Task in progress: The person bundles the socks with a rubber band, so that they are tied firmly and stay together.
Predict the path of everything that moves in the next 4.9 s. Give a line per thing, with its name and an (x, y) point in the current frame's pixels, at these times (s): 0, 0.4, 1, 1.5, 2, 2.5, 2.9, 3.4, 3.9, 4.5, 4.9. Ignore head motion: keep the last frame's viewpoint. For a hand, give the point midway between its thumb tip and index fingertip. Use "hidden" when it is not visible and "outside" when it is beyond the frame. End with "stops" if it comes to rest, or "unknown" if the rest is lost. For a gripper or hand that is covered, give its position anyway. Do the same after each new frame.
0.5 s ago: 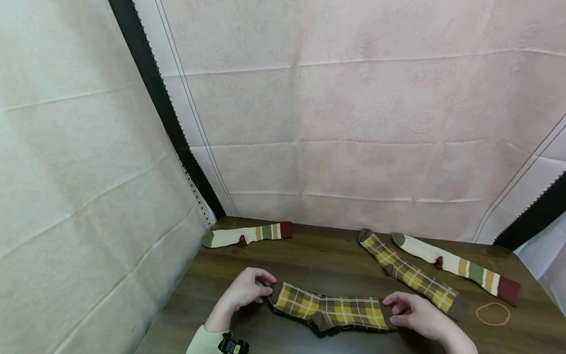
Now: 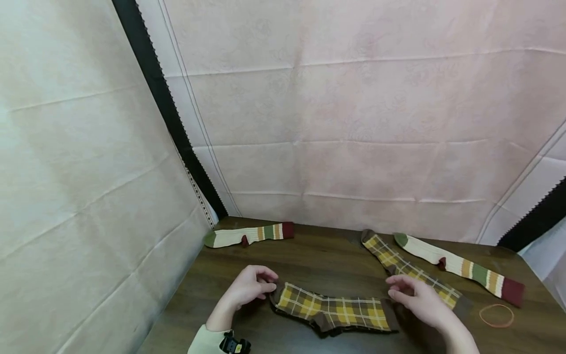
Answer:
yellow and brown plaid sock: (406, 268) (406, 268) (406, 270) (406, 269) (402, 272) (372, 274) (352, 275) (342, 276) stops
left hand: (276, 283) (274, 279) (275, 279) (274, 278) (275, 278) (274, 278) (275, 276) (275, 274) (278, 264) (292, 258) (295, 261)
right hand: (385, 287) (382, 261) (389, 258) (389, 259) (383, 262) (356, 269) (336, 273) (326, 274) (365, 262) (387, 276) (387, 278)

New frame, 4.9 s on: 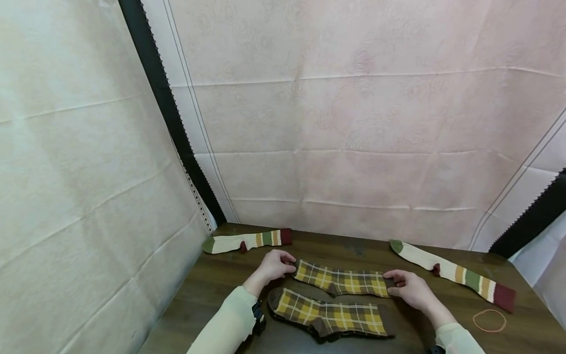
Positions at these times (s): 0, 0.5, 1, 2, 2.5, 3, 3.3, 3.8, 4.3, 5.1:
left hand: (293, 266) (293, 266) (292, 267) (290, 268) (292, 267) (291, 268) (291, 268) (287, 265) (284, 260) (277, 261)
right hand: (383, 282) (383, 284) (382, 284) (382, 284) (382, 285) (382, 284) (384, 281) (381, 274) (378, 268) (382, 271)

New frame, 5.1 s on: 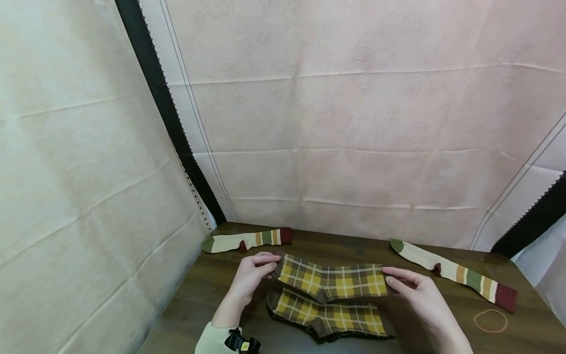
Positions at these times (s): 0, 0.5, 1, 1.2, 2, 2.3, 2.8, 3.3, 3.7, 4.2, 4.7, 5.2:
yellow and brown plaid sock: (329, 281) (328, 295) (328, 302) (329, 308) (329, 315) stops
left hand: (276, 261) (274, 270) (273, 279) (273, 283) (274, 290) (274, 291) (274, 294) (273, 297) (273, 298) (272, 299) (271, 276) (263, 245)
right hand: (382, 272) (380, 287) (384, 298) (385, 303) (382, 311) (383, 312) (383, 316) (382, 315) (383, 316) (383, 317) (382, 308) (377, 294)

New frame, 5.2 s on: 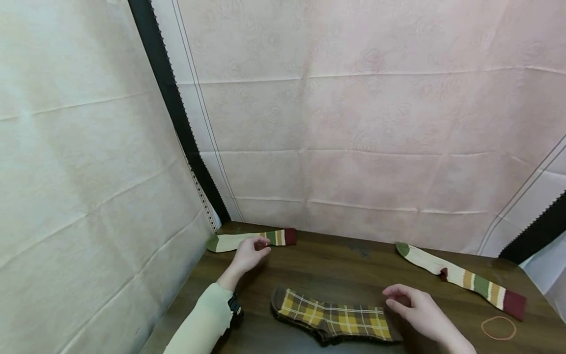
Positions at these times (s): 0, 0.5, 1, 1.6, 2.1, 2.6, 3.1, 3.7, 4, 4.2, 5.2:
cream striped sock with green toe: (254, 238) (254, 238) (254, 238) (275, 251) (302, 267) (316, 277) stops
left hand: (268, 246) (268, 243) (270, 244) (286, 256) (313, 273) (327, 284) (327, 284) (326, 285) (323, 279) (313, 267) (272, 256)
right hand: (382, 298) (380, 298) (380, 297) (369, 287) (357, 282) (359, 282) (356, 281) (356, 281) (356, 284) (358, 284) (359, 288)

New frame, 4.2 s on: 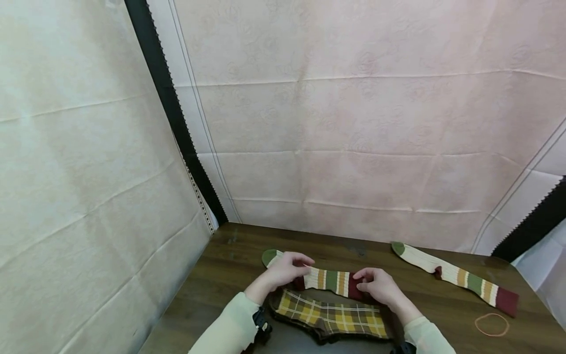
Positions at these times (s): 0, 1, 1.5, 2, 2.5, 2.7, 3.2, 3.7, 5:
cream striped sock with green toe: (313, 277) (313, 277) (313, 277) (313, 277) (316, 276) (318, 275) (323, 277) (328, 284) (335, 312)
left hand: (310, 267) (270, 256) (268, 256) (268, 256) (269, 253) (270, 252) (272, 252) (274, 259) (278, 284)
right hand: (354, 283) (356, 287) (356, 288) (356, 285) (361, 276) (364, 273) (373, 277) (381, 285) (391, 308)

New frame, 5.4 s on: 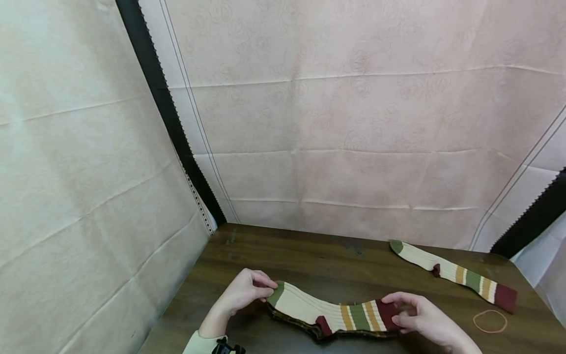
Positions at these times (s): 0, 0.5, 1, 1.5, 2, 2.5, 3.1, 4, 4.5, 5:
cream striped sock with green toe: (447, 270) (447, 270) (447, 270) (447, 270) (447, 270) (447, 270) (447, 270) (434, 270) (393, 274) (363, 279)
left hand: (274, 290) (272, 298) (271, 302) (271, 301) (271, 294) (270, 288) (268, 276) (268, 273) (279, 268) (293, 264)
right hand: (385, 309) (383, 312) (384, 320) (384, 319) (384, 319) (386, 313) (424, 258) (411, 269) (372, 278) (345, 286)

